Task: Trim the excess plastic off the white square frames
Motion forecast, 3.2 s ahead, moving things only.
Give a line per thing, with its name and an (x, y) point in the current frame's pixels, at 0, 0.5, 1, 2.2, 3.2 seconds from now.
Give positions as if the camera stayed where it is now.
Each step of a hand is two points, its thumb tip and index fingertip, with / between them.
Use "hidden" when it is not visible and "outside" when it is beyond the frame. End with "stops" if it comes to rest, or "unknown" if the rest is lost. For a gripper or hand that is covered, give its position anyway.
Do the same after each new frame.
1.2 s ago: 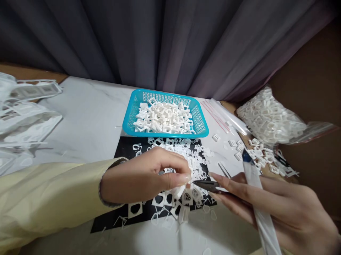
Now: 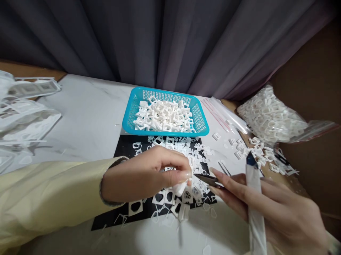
white square plastic frame: (182, 185) (181, 179) (181, 180) (179, 166) (176, 153)
small snips with dark blades and reddish handle: (213, 181) (212, 170) (210, 178) hidden hidden
craft knife with white wrapped handle: (255, 205) (240, 198) (275, 202) (236, 196) (207, 203)
left hand: (190, 174)/(184, 191) (191, 169)/(190, 183) (190, 168)/(188, 184) (186, 154)/(188, 169) (181, 151)/(180, 153)
right hand: (230, 195)/(220, 171) (215, 181)/(212, 166) (238, 178)/(222, 160) (203, 176)/(210, 189) (194, 173)/(186, 178)

